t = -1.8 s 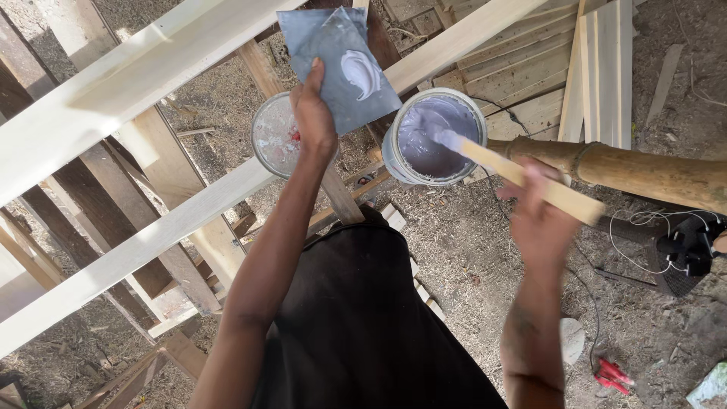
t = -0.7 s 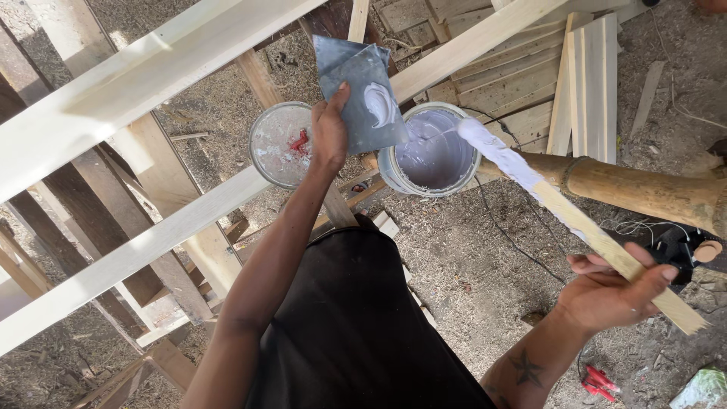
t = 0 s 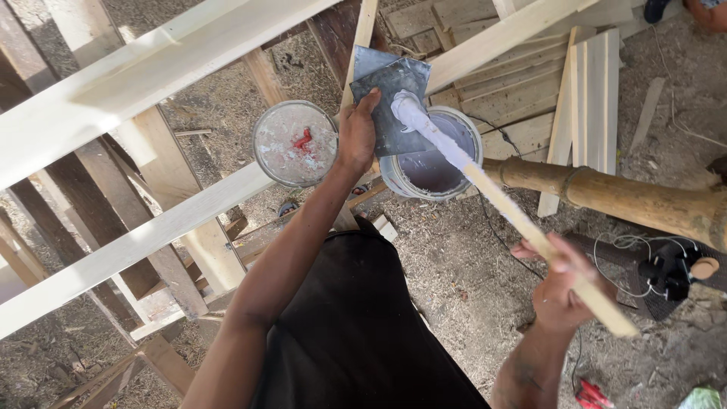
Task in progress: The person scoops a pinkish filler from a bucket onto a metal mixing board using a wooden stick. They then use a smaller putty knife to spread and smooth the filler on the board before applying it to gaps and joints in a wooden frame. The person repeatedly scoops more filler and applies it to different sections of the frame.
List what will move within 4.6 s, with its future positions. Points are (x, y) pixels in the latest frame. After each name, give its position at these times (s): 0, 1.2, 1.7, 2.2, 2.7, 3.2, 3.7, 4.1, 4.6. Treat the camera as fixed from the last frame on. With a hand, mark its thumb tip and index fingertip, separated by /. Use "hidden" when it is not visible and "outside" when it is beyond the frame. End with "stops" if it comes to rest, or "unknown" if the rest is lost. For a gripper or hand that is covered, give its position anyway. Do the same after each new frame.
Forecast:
wooden stirring stick: (513, 214) (534, 207) (560, 206) (576, 255) (479, 196) stops
large metal mixing plate: (392, 109) (387, 103) (382, 97) (339, 94) (244, 157) (239, 196) (281, 210) (258, 208) (234, 211)
small metal putty scraper: (370, 60) (360, 62) (357, 54) (302, 49) (198, 111) (200, 135) (267, 140) (351, 113) (341, 151)
left hand: (374, 89)/(388, 103) (364, 87)/(382, 91) (361, 79)/(380, 80) (309, 80)/(327, 78) (204, 152)/(220, 132) (198, 190)/(214, 172) (246, 200)/(265, 182) (223, 202)/(247, 189) (201, 211)/(221, 197)
right hand: (567, 268)/(561, 250) (603, 251)/(590, 227) (643, 254)/(616, 236) (619, 275)/(611, 256) (361, 341)/(377, 339) (327, 343)/(326, 311) (310, 178)/(302, 163) (354, 103)/(364, 97) (336, 141)/(341, 122)

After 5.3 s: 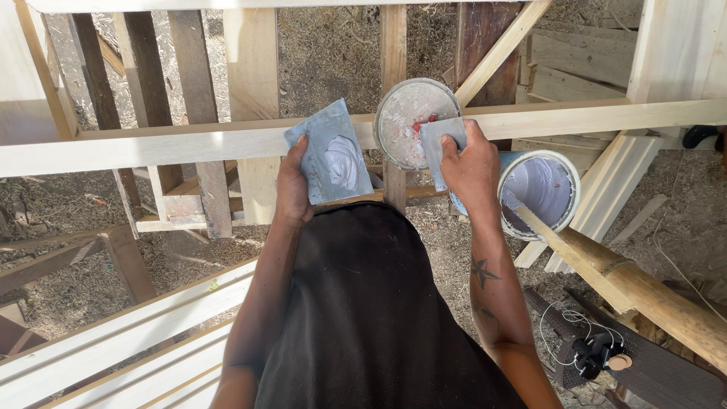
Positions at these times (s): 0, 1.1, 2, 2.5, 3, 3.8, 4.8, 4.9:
large metal mixing plate: (332, 155) (369, 140) (296, 158) (136, 190) outside outside outside outside
small metal putty scraper: (444, 150) (439, 166) (305, 176) (137, 232) outside outside outside outside
left hand: (301, 139)/(323, 134) (344, 123)/(365, 139) (260, 140)/(285, 149) (91, 194)/(141, 187) outside outside outside outside
right hand: (443, 139)/(454, 127) (442, 216)/(398, 186) (341, 184)/(293, 190) (154, 220)/(110, 233) outside outside outside outside

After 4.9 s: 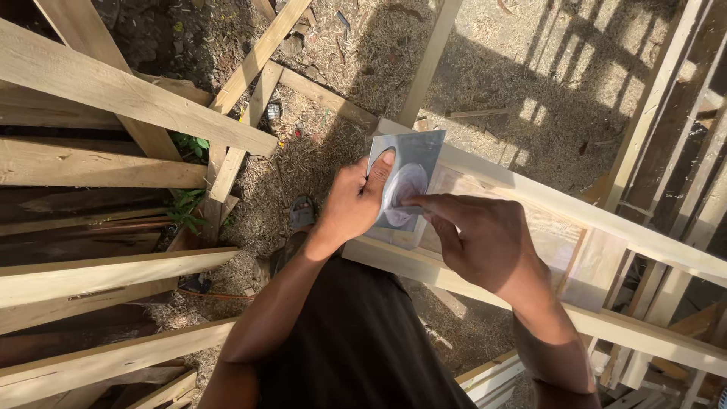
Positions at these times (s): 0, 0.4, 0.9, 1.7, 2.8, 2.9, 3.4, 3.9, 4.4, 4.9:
large metal mixing plate: (403, 178) (389, 148) (359, 93) outside outside outside outside outside outside outside
small metal putty scraper: (413, 208) (403, 175) (377, 119) outside outside outside outside outside outside outside
left hand: (392, 153)/(394, 164) (376, 121)/(381, 134) (352, 59)/(348, 94) outside outside outside outside outside outside outside
right hand: (437, 209)/(418, 191) (425, 173)/(403, 151) (398, 142)/(387, 114) outside outside outside outside outside outside outside

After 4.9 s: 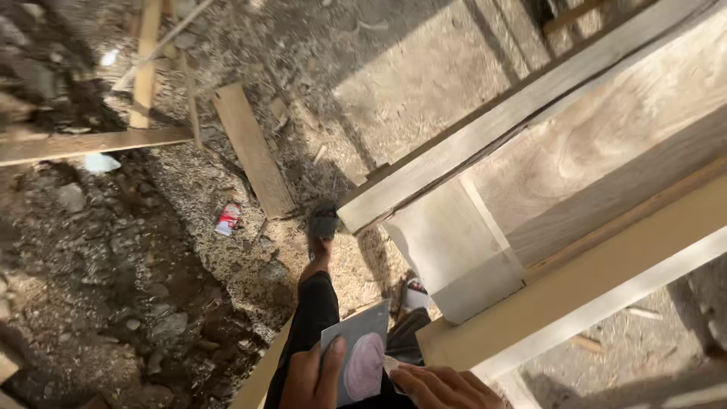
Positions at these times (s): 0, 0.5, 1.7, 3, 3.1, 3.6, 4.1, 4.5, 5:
large metal mixing plate: (357, 354) (291, 264) (317, 214) (358, 327) (326, 285) (364, 321) (357, 377) (358, 387) (354, 377)
small metal putty scraper: (400, 368) (389, 285) outside (484, 393) outside outside outside outside outside
left hand: (339, 342)/(341, 338) (264, 258)/(269, 271) (234, 122)/(323, 118) (369, 225)/(434, 260) (314, 179)/(390, 203) (387, 217)/(429, 263) (387, 261)/(441, 321) (410, 283)/(451, 332) (383, 295)/(432, 330)
right hand: (422, 373)/(409, 357) (399, 282)/(386, 261) outside (499, 376)/(600, 321) (507, 395)/(619, 349) outside outside outside (477, 408)/outside

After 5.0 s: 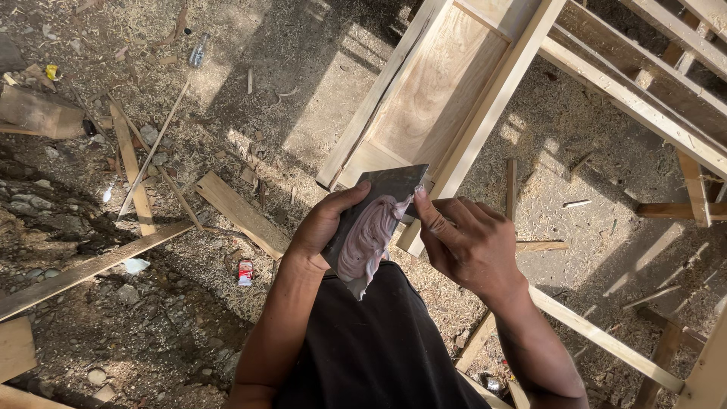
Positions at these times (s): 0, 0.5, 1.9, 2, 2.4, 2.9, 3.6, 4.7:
large metal mixing plate: (373, 225) (368, 225) (372, 236) (364, 231) (360, 215) (358, 198) (374, 170) (373, 158)
small metal putty scraper: (416, 214) hidden (425, 260) (429, 252) (454, 190) (478, 202) (415, 143) (405, 205)
left hand: (364, 184)/(391, 197) (366, 192)/(383, 202) (372, 203)/(388, 213) (371, 200)/(379, 213) (369, 199)/(365, 223) (356, 177)/(365, 195) (348, 150)/(360, 175) (374, 123)/(364, 128)
right hand: (422, 217)/(411, 191) (411, 221)/(400, 190) (429, 253)/(418, 200) (431, 245)/(423, 195) (466, 199)/(484, 192) (494, 213)/(505, 208) (428, 148)/(410, 149) (406, 195)/(407, 190)

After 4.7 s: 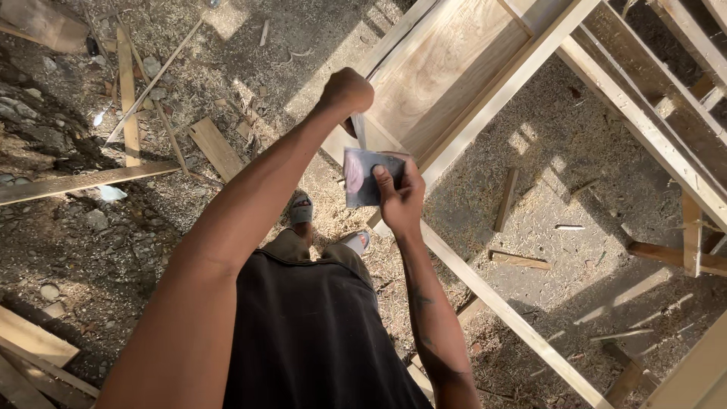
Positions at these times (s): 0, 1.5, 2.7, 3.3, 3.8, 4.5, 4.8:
large metal mixing plate: (358, 127) (311, 100) (335, 148) (350, 119) (329, 129) (287, 90) (305, 90)
small metal putty scraper: (373, 177) (385, 150) (376, 215) (356, 176) (374, 170) (389, 157) (341, 125)
left hand: (364, 89)/(355, 93) (261, 71)/(303, 68) (351, 106)/(336, 122) (314, 106)/(340, 109) (295, 105)/(326, 105) (252, 75)/(284, 76) (282, 86)/(293, 119)
right hand: (374, 167)/(378, 163) (400, 168)/(386, 158) (385, 198)/(384, 186) (352, 192)/(342, 183) (369, 185)/(362, 175) (384, 164)/(387, 160) (342, 142)/(321, 136)

